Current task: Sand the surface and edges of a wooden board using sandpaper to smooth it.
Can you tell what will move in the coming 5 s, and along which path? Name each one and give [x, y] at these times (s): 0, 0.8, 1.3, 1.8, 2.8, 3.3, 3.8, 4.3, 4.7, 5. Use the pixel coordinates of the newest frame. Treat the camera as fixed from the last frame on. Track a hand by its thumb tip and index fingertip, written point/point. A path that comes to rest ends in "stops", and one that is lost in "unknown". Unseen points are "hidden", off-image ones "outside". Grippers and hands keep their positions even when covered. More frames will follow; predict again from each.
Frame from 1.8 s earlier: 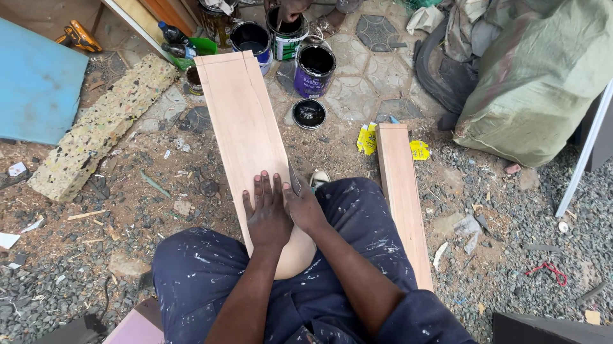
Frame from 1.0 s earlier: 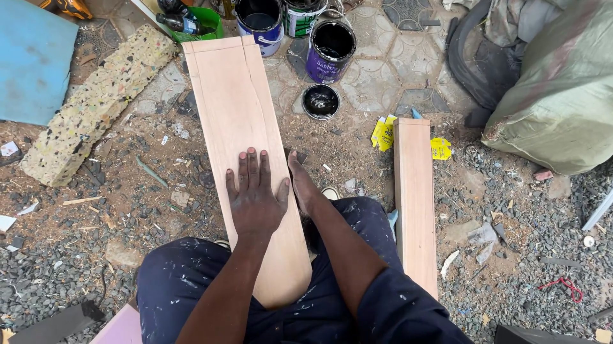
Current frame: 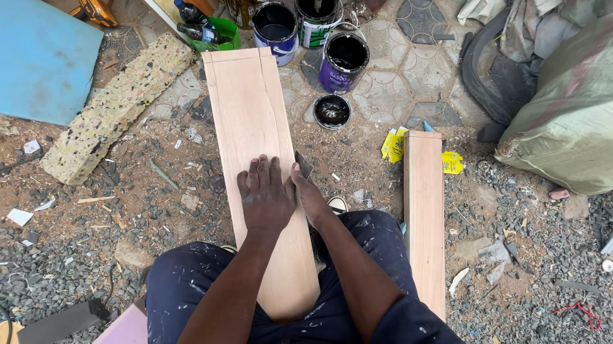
dark sandpaper piece: [304, 165] [307, 187] [306, 160] [293, 118] [293, 93] [293, 115] [301, 160] [316, 199] [291, 114] [303, 160]
right hand: [298, 169]/[287, 176] [304, 185]/[297, 200] [307, 157]/[299, 164] [290, 87]/[299, 103] [284, 86]/[287, 100] [280, 102]/[290, 117] [289, 148]/[294, 161] [317, 171]/[307, 181] [282, 85]/[288, 96] [297, 159]/[298, 177]

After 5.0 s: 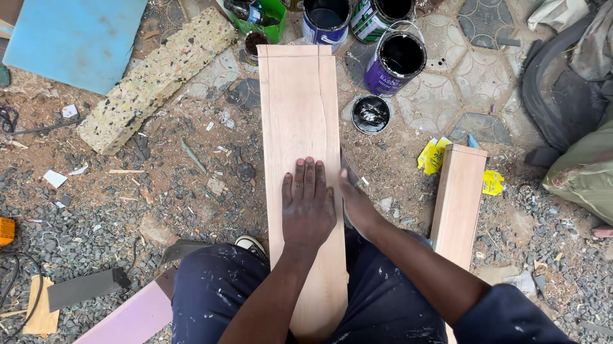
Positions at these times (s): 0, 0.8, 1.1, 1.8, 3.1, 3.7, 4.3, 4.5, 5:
dark sandpaper piece: [347, 170] [349, 171] [341, 134] [346, 196] [340, 156] [343, 142] [342, 146] [342, 124] [345, 151]
right hand: [343, 171]/[337, 185] [342, 164]/[339, 164] [332, 134]/[339, 132] [340, 199]/[342, 192] [333, 155]/[340, 149] [329, 142]/[334, 138] [349, 109]/[343, 120] [360, 91]/[337, 97] [357, 112]/[351, 119]

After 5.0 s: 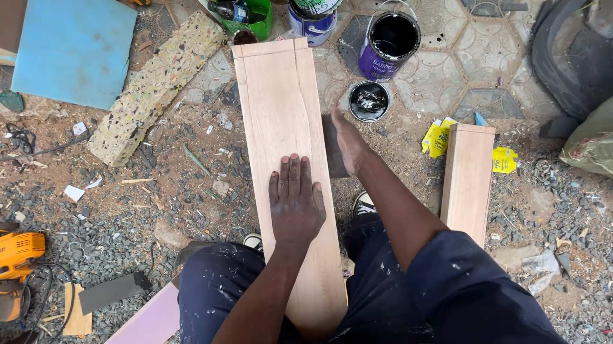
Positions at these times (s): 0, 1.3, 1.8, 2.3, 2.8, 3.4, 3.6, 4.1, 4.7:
wide pale wooden board: [293, 186] [273, 184] [276, 186] [279, 185] [282, 188] stops
dark sandpaper piece: [332, 145] [337, 133] [325, 118] [315, 130] [316, 106] [314, 96] [318, 102] [316, 105] [325, 179]
left hand: [317, 184]/[305, 158] [319, 112]/[306, 104] [308, 161]/[304, 130] [300, 155]/[288, 128] stops
right hand: [337, 104]/[338, 111] [350, 121]/[350, 120] [322, 127]/[321, 119] [304, 129]/[315, 116] [312, 102]/[305, 102] [305, 94]/[309, 85] [315, 98]/[308, 93] [306, 106]/[314, 101] [310, 168]/[320, 162]

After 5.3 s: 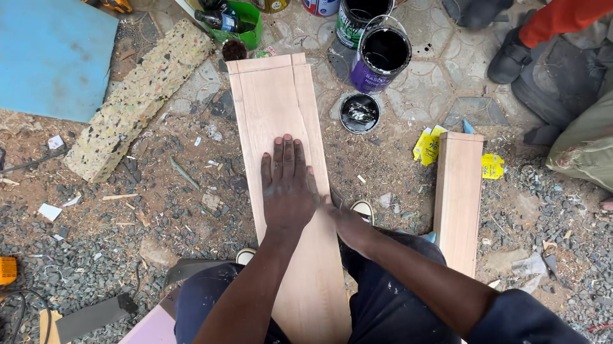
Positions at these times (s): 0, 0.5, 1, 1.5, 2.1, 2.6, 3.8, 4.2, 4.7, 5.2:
dark sandpaper piece: [336, 203] [324, 132] [319, 90] [332, 166] [331, 163] [316, 83] [327, 137] [324, 118] [319, 87] [324, 80]
right hand: [319, 193]/[315, 195] [308, 123]/[318, 116] [304, 89]/[308, 79] [320, 169]/[320, 152] [321, 166]/[323, 152] [305, 82]/[312, 72] [318, 139]/[326, 128] [312, 120]/[319, 103] [326, 73]/[328, 78] [319, 80]/[313, 69]

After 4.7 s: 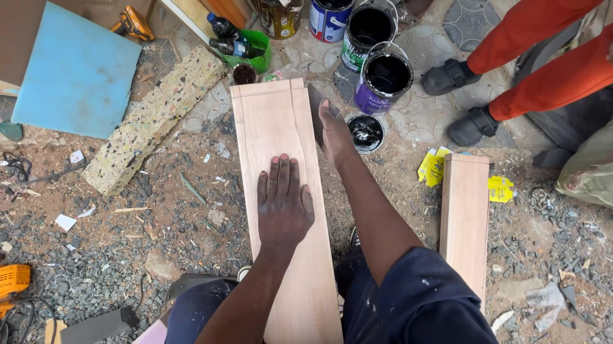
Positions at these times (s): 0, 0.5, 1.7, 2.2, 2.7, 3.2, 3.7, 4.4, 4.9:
dark sandpaper piece: [316, 110] [320, 104] [324, 153] [322, 143] [322, 145] [323, 137] [323, 135] stops
right hand: [321, 97]/[325, 102] [315, 104]/[309, 94] [322, 159]/[319, 162] [329, 149]/[318, 159] [325, 152]/[316, 160] [329, 147]/[319, 154] [327, 146]/[321, 146] [331, 149]/[324, 152] [326, 147]/[320, 149]

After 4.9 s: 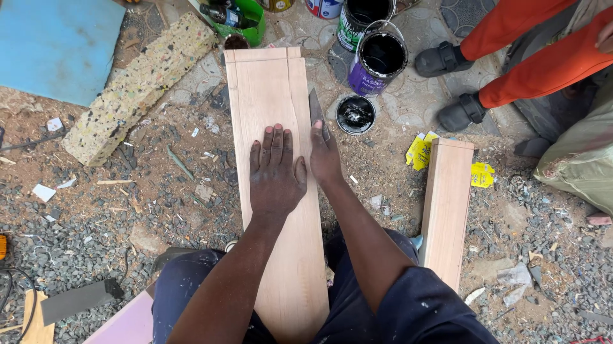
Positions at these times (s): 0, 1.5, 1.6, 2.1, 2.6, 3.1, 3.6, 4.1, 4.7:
wide pale wooden board: [279, 194] [277, 186] [277, 186] [277, 191] [277, 190] [277, 190] [276, 188] [272, 181] [274, 178]
dark sandpaper piece: [316, 109] [316, 117] [316, 114] [317, 126] [316, 124] [316, 121] [315, 113] [309, 84] [309, 80]
left hand: [301, 158]/[288, 132] [301, 158]/[287, 130] [301, 159]/[286, 131] [300, 159]/[285, 132] [298, 157]/[284, 131] [299, 157]/[285, 130] [306, 141]/[291, 107] [306, 119]/[291, 85] [297, 110]/[286, 86]
right hand: [320, 125]/[314, 127] [322, 127]/[318, 124] [316, 127]/[314, 116] [316, 124]/[310, 115] [316, 128]/[311, 119] [315, 125]/[309, 115] [317, 114]/[312, 99] [311, 88]/[304, 74] [311, 84]/[304, 70]

